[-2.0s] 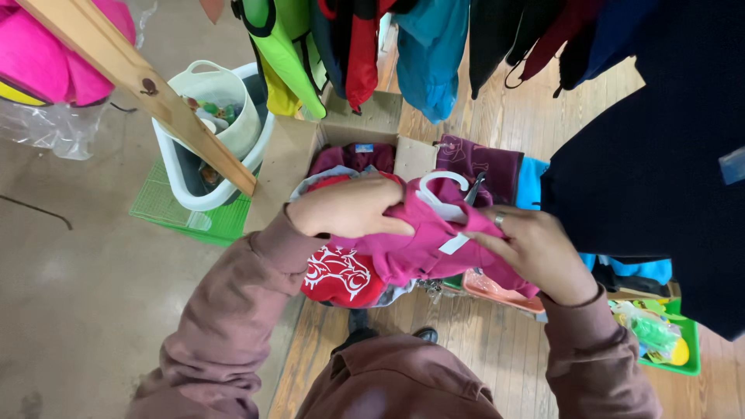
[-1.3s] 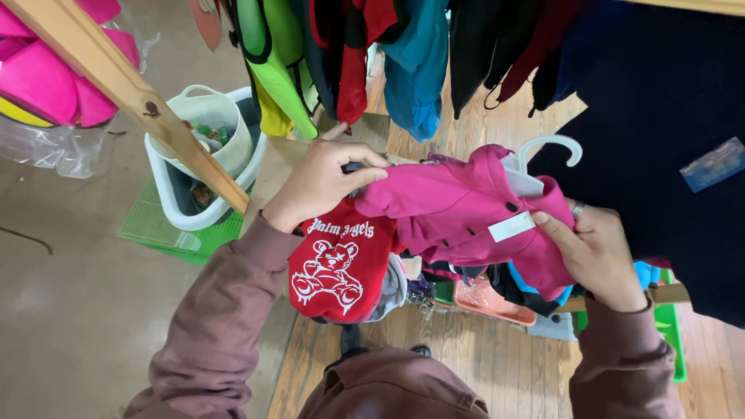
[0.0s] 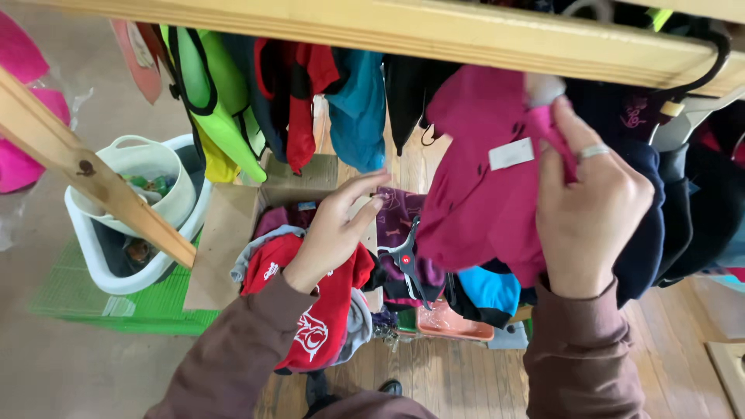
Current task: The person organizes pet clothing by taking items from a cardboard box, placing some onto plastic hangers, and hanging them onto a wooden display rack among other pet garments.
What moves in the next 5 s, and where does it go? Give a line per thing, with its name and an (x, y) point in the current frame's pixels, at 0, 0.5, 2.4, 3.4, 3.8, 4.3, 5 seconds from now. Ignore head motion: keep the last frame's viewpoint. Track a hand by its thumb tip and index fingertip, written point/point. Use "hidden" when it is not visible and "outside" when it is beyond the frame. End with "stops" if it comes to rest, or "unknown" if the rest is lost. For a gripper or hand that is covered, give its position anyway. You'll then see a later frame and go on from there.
pink buttoned pet shirt: (489, 175) (506, 164) (486, 188) stops
white plastic hanger: (542, 88) (573, 85) hidden hidden hidden hidden hidden
red Palm Angels pet shirt: (320, 305) (320, 305) (320, 305) (320, 305) (320, 305) (320, 305) (307, 270)
black plastic hanger: (406, 258) (406, 258) (406, 258) (406, 258) (406, 248) (410, 250) (421, 290)
left hand: (377, 199)/(390, 176) (344, 204)/(362, 192) (302, 296)/(300, 280) (301, 304)/(304, 296) (297, 311)/(302, 306) (299, 304)/(303, 302) (288, 265)/(272, 249)
right hand: (552, 137)/(561, 105) (589, 128)/(587, 96) (519, 286)/(522, 270) (411, 285)/(415, 283) (410, 276)/(419, 273) (420, 279)/(427, 277) (435, 319)/(431, 349)

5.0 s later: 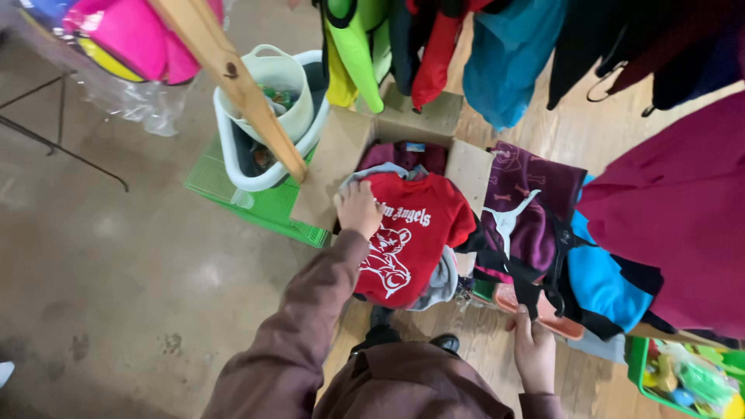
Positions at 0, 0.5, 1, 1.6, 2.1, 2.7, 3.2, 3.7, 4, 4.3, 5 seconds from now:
red Palm Angels pet shirt: (405, 233) (400, 234) (396, 251) (438, 303) (445, 339) (421, 312) (416, 319) (421, 320) (422, 320) (423, 312) (425, 282)
black plastic hanger: (527, 285) (532, 288) (540, 247) (535, 285) (542, 319) (585, 341) (639, 389) (651, 389) (623, 379) (608, 367) (541, 319)
left hand: (381, 205)/(369, 186) (379, 193)/(373, 185) (367, 244)/(366, 236) (402, 245)/(401, 233) (481, 321)/(515, 294) (422, 278)/(451, 271) (426, 305)/(475, 287) (432, 306)/(481, 297) (436, 309)/(485, 304) (442, 279)/(480, 273) (451, 255)/(458, 242)
right hand: (522, 308)/(508, 335) (521, 303)/(510, 333) (525, 251)/(497, 244) (502, 314)/(515, 326) (480, 323)/(477, 363) (573, 350)/(544, 333) (628, 415)/(585, 370) (624, 404)/(591, 355) (601, 396)/(556, 369) (603, 381)/(559, 369) (535, 330)/(502, 314)

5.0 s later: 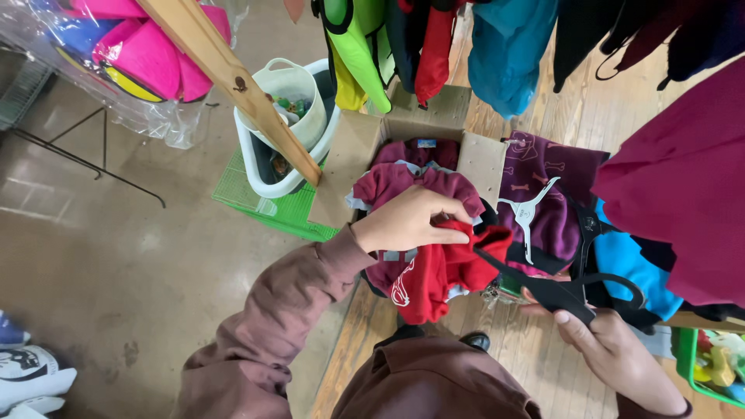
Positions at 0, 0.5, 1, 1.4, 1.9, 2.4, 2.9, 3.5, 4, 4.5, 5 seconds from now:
red Palm Angels pet shirt: (445, 270) (455, 304) (452, 314) (465, 313) (465, 300) (483, 324) (476, 313) (451, 285) (475, 284) (478, 273) (488, 286)
black plastic hanger: (559, 296) (565, 314) (525, 312) (547, 316) (582, 324) (549, 309) (528, 293) (509, 236) (497, 230) (471, 227) (471, 237)
left hand: (466, 241)/(473, 228) (504, 287)/(518, 286) (511, 303)/(518, 303) (479, 316)/(507, 280) (418, 269)/(436, 265) (498, 300)/(501, 302) (493, 277)/(496, 272) (472, 237)/(475, 231) (461, 232)/(466, 219) (440, 227)/(430, 226) (440, 241)/(424, 239)
right hand: (562, 314)/(527, 300) (545, 323)/(514, 288) (516, 330)/(506, 306) (533, 331)/(509, 312) (574, 335)/(533, 327) (531, 322)/(506, 298) (533, 359)/(515, 297) (511, 319)/(506, 305) (552, 330)/(536, 331) (551, 306)/(551, 292) (598, 312)/(607, 298)

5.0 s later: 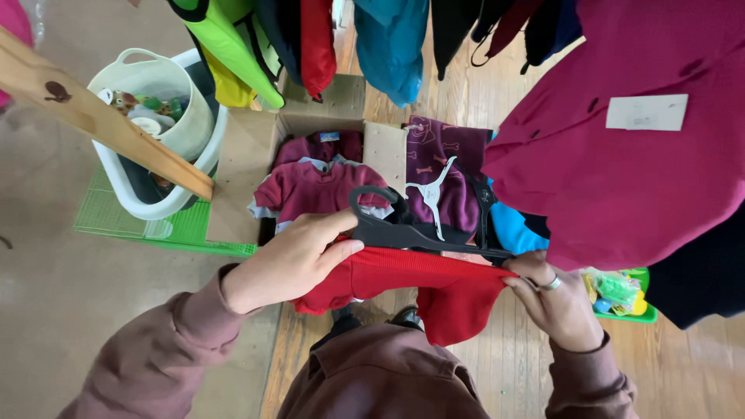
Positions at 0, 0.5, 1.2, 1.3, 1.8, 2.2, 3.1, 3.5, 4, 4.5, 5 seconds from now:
red Palm Angels pet shirt: (413, 279) (417, 282) (414, 295) (414, 296) (408, 299) (409, 302) (421, 250) (394, 221) (389, 216) (393, 221) (394, 213)
black plastic hanger: (390, 233) (393, 228) (392, 251) (384, 251) (389, 243) (394, 253) (429, 209) (401, 155) (362, 158) (386, 168) (382, 162)
left hand: (361, 245)/(344, 246) (367, 243)/(370, 229) (370, 256)/(339, 268) (364, 253)/(350, 265) (368, 246)/(335, 257) (370, 256)/(347, 267) (422, 216)/(382, 217) (390, 165)/(359, 176) (361, 170)/(321, 183) (374, 169)/(332, 182) (370, 167)/(328, 179)
right hand: (508, 281)/(513, 267) (515, 284)/(508, 275) (507, 312)/(504, 300) (518, 309)/(515, 307) (531, 320)/(537, 320) (540, 335)/(533, 334) (469, 191)/(486, 212) (481, 171)/(474, 160) (479, 206)/(480, 200) (489, 192)/(485, 181) (490, 191)/(485, 183)

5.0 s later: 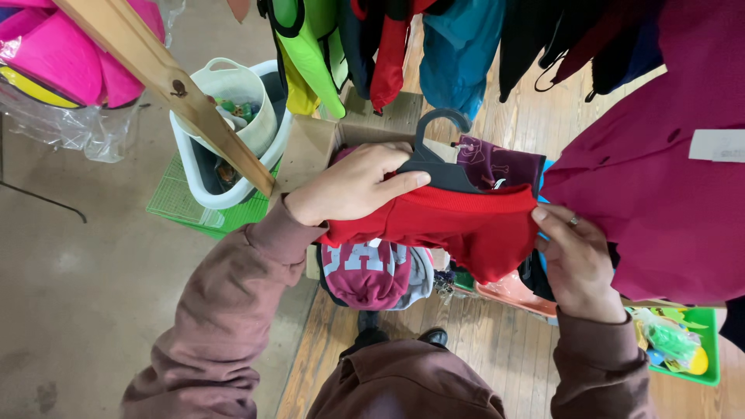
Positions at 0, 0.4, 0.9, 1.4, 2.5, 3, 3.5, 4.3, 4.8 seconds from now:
red Palm Angels pet shirt: (442, 223) (445, 228) (444, 230) (465, 215) (530, 187) (622, 134) (636, 139) (646, 156) (639, 161)
black plastic hanger: (440, 172) (438, 178) (456, 195) (507, 161) (595, 94) outside outside outside outside
left hand: (428, 176)/(386, 184) (429, 182)/(395, 200) (447, 214)/(410, 210) (412, 183)/(414, 182) (457, 125)/(463, 75) (439, 148)/(460, 144) (426, 153)/(444, 152) (424, 173)/(443, 174) (427, 185)/(439, 188)
right hand: (541, 214)/(536, 206) (548, 219)/(543, 219) (506, 197)/(498, 192) (541, 200)/(548, 188) (596, 180)/(629, 111) outside outside (743, 152)/outside outside

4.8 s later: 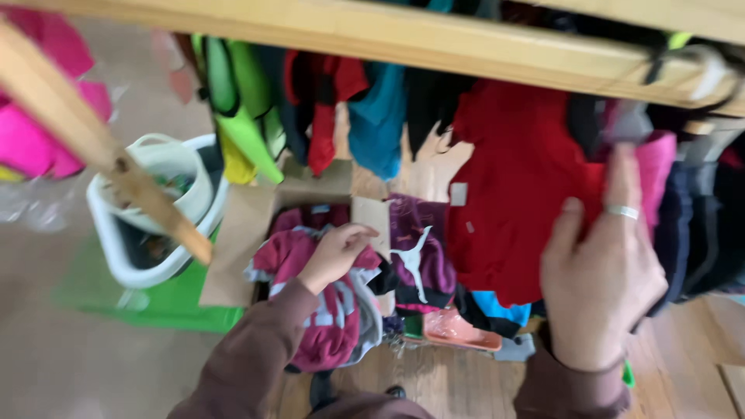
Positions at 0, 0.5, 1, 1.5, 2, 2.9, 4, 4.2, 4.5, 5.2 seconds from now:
maroon GAP pet shirt: (317, 297) (317, 297) (317, 297) (313, 285) (318, 271) (320, 263) (434, 341) (446, 341) (435, 342) (416, 307)
small white plastic hanger: (411, 258) (411, 258) (411, 258) (411, 258) (411, 258) (411, 258) (411, 258) (413, 260) (419, 260) (487, 312)
left hand: (367, 235)/(378, 237) (337, 273)/(346, 269) (348, 327)/(351, 305) (342, 336)/(349, 325) (314, 281)/(309, 265) (317, 250)/(303, 248) (412, 347)/(425, 347) (414, 349)/(431, 349) (406, 358)/(417, 350) (394, 312)/(411, 308)
right hand: (578, 206)/(626, 149) (408, 347)/(407, 319) (356, 263)/(362, 246) (350, 241)/(342, 240) (363, 231)/(358, 230) (361, 252)/(371, 260) (443, 303)/(435, 312) (414, 288)/(423, 280) (424, 285)/(427, 282) (503, 339)/(493, 347)

